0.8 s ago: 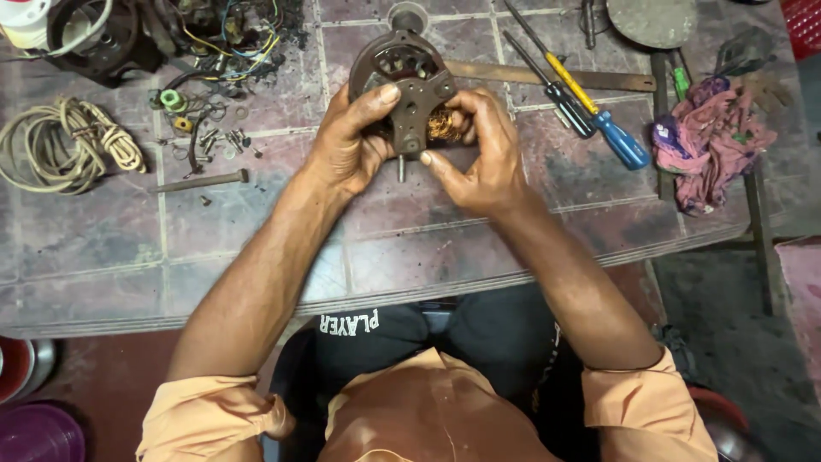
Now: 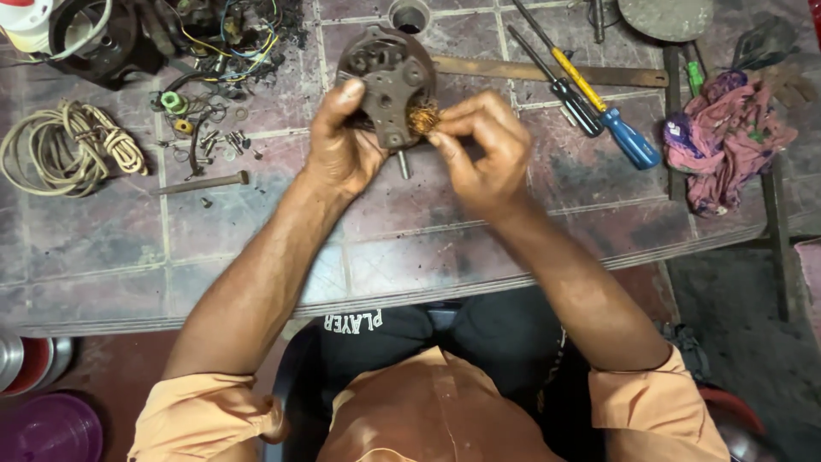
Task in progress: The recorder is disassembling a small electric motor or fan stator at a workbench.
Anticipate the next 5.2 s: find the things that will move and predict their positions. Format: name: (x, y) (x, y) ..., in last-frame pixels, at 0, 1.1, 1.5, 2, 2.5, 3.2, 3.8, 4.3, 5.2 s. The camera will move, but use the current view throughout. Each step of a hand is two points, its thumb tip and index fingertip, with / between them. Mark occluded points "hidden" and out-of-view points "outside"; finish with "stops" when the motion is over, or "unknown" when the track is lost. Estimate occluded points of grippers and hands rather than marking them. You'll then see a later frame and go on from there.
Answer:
dark round metal motor housing with shaft: (389, 86) (385, 84) (392, 89) (382, 87) (378, 86) (375, 90) (411, 69) (400, 58) (414, 73)
bundle of copper winding wire: (425, 119) (434, 120) (455, 123) hidden hidden hidden (418, 102) (413, 98) hidden
left hand: (362, 91)/(399, 54) (364, 101)/(384, 38) (377, 122)/(393, 47) (365, 127)/(385, 34) (383, 78)/(369, 53) (393, 46)/(369, 46) (380, 19)/(399, 13) (351, 31)/outside (446, 42)/(424, 41)
right hand: (435, 129)/(447, 129) (416, 136)/(435, 85) (416, 129)/(425, 105) (410, 139)/(407, 110) (405, 131)/(408, 120) (375, 115)/(382, 152) (419, 108)/(421, 146) (410, 105)/(419, 121) (417, 115)/(437, 125)

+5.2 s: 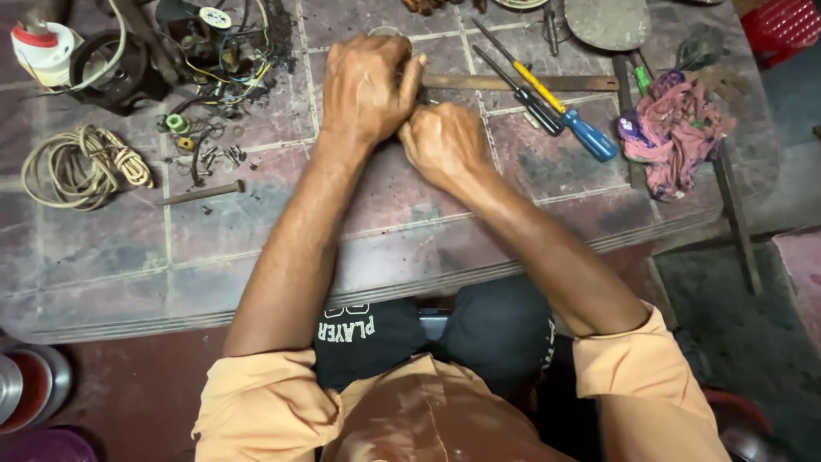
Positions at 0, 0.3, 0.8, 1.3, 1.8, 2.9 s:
dark round metal motor housing with shaft: (395, 85) (402, 85) (369, 114) (365, 119) (370, 119) (384, 164)
bundle of copper winding wire: hidden hidden (377, 97) (376, 97) (393, 101) (384, 117)
left hand: (422, 57)/(403, 58) (409, 43)/(398, 54) (349, 127)/(346, 103) (348, 108)/(353, 76) (345, 112)/(355, 75) (345, 123)/(350, 100)
right hand: (401, 124)/(419, 133) (400, 118)/(414, 133) (433, 140)/(433, 139) (356, 114)/(378, 80) (396, 89)/(396, 89) (402, 135)/(415, 99)

